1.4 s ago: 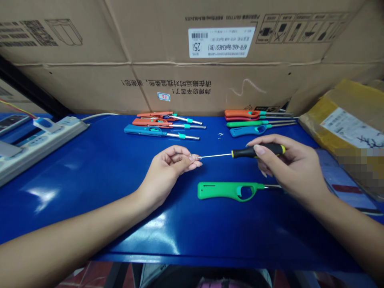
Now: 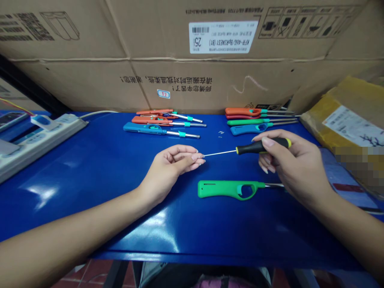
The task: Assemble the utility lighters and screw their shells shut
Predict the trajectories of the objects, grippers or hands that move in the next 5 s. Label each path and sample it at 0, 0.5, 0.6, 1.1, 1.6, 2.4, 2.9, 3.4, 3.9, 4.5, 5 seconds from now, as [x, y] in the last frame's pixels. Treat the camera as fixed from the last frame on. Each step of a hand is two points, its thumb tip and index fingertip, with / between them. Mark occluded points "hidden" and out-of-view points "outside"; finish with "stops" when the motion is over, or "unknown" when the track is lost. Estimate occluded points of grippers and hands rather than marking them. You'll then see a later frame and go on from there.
black and yellow screwdriver: [248, 149] [248, 151] [248, 151] [248, 152] [248, 152] [247, 146] [226, 167] [225, 171] [223, 170] [213, 168] [196, 164]
tiny screw: [203, 156] [203, 156] [203, 156] [203, 157] [200, 157] [206, 188] [194, 196] [194, 197] [195, 196] [192, 200] hidden
left hand: [203, 157]/[197, 152] [201, 157]/[197, 153] [201, 157]/[198, 152] [200, 157]/[197, 153] [200, 155]/[198, 149] [210, 198]/[210, 186] [212, 202]/[210, 187] stops
right hand: [260, 139]/[256, 140] [259, 140]/[255, 141] [260, 141]/[256, 142] [259, 147]/[256, 145] [259, 146]/[257, 145] [251, 117]/[249, 131] [225, 147]/[228, 157] [222, 154]/[227, 162] [219, 157]/[225, 163] [212, 166]/[198, 131] [192, 162]/[173, 126]

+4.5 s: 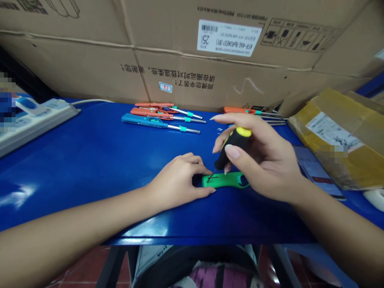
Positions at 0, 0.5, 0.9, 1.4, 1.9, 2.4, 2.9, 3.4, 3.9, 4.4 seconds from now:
black and yellow screwdriver: [227, 154] [212, 150] [217, 151] [218, 154] [226, 154] [222, 151] [222, 160] [223, 155] [222, 158] [222, 158]
right hand: [225, 152]/[215, 121] [209, 148]/[193, 116] [220, 151]/[198, 128] [214, 146]/[209, 141] [214, 161]/[204, 144] [222, 155]/[197, 129] [222, 160]/[198, 148] [221, 165]/[202, 148] [228, 158]/[200, 147] [221, 168]/[202, 150]

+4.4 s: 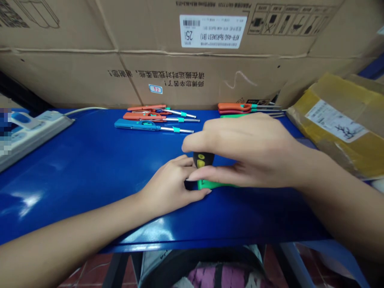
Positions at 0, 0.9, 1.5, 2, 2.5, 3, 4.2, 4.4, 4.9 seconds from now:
black and yellow screwdriver: [203, 162] [206, 158] [203, 164] [205, 161] [204, 159] [205, 159] [242, 132] [244, 120] [217, 146]
left hand: [208, 188]/[206, 178] [209, 189]/[206, 178] [208, 188]/[206, 177] [209, 188]/[208, 179] [210, 188]/[208, 177] [210, 188]/[207, 177] [199, 190]/[201, 178] [198, 192]/[201, 176] [203, 187]/[211, 175]
right hand: [201, 172]/[182, 154] [203, 165]/[183, 152] [201, 169]/[173, 152] [199, 168]/[187, 153] [206, 162]/[175, 148] [204, 164]/[193, 152] [257, 128]/[252, 112] [255, 122]/[256, 113] [225, 150]/[217, 145]

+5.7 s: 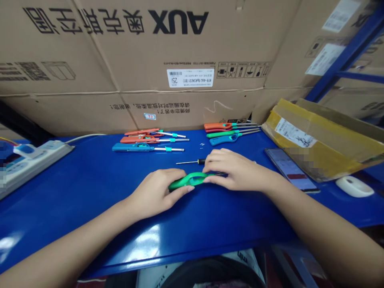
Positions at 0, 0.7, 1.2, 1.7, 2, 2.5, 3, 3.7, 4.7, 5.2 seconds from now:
green utility lighter: [192, 179] [178, 164] [189, 176] [189, 175] [195, 179] [216, 141] [225, 130] stops
left hand: [192, 188]/[180, 192] [175, 170]/[162, 175] [188, 184]/[175, 189] [188, 181]/[173, 189] [190, 185]/[189, 183] [181, 175]/[182, 176] [181, 177]/[183, 180] [182, 177]/[184, 180] [179, 173]/[181, 176] [134, 153]/[137, 142]
right hand: [206, 181]/[206, 177] [221, 156]/[216, 155] [203, 177]/[203, 180] [203, 176]/[205, 178] [195, 185]/[190, 170] [215, 147]/[216, 141] [224, 132]/[221, 126] [226, 145]/[225, 134] [228, 146]/[229, 139] [210, 165]/[202, 161]

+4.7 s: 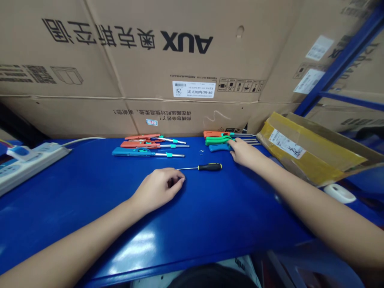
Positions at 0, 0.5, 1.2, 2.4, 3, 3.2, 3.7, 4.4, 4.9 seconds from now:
black and yellow screwdriver: [202, 168] [203, 168] [221, 162] stops
blue lighter shell cover: [133, 151] [136, 152] [151, 165] [199, 178] [187, 168] stops
blue lighter shell base: [136, 154] [140, 154] [155, 168] [194, 209] [195, 210] [196, 208] [195, 210] [195, 200] [193, 187]
teal lighter trigger: hidden hidden hidden [207, 202] [202, 198] [201, 179] [200, 175] stops
clear fuel tank: hidden hidden hidden [180, 211] [181, 209] [180, 208] [184, 185] [188, 184] [188, 184]
metal nozzle tube with wired igniter: [169, 155] [169, 156] [187, 160] [240, 199] [240, 199] [240, 199] [229, 196] [216, 193] [227, 180]
left hand: [181, 179]/[183, 182] [135, 158]/[139, 147] [148, 172]/[147, 166] [194, 186]/[193, 182] [192, 213]/[187, 206] [192, 214]/[188, 209] [189, 187]/[188, 183] [191, 206]/[188, 202] [189, 188]/[193, 184]
right hand: [227, 153]/[227, 147] [211, 172]/[203, 167] [228, 166]/[226, 163] [216, 181]/[211, 173] [208, 201]/[213, 202] [209, 186]/[208, 185] [205, 206]/[204, 203] [210, 187]/[211, 188] [215, 180]/[215, 180]

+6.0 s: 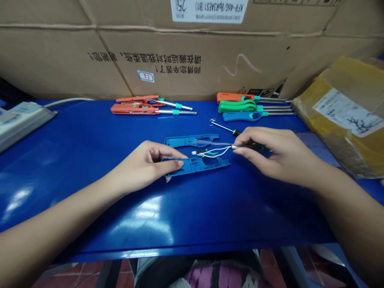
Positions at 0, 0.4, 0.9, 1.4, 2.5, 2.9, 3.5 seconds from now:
blue lighter shell base: [196, 166] [206, 192] [208, 194] stops
clear fuel tank: [190, 163] [190, 163] [185, 164] [181, 155] [190, 158] [190, 158] hidden
metal nozzle tube with wired igniter: [249, 146] [246, 156] [244, 161] [234, 161] [239, 167] [241, 169] [240, 171]
left hand: [187, 164]/[191, 164] [192, 186]/[196, 188] [186, 167]/[189, 164] [186, 161]/[188, 153] [194, 171]/[204, 163] [199, 177]/[201, 172] [207, 175]/[210, 174]
right hand: [238, 150]/[237, 151] [233, 158]/[236, 159] [228, 158]/[226, 158] [218, 167]/[219, 164] [219, 165]/[214, 162] [216, 172]/[217, 174] [212, 175]/[212, 176]

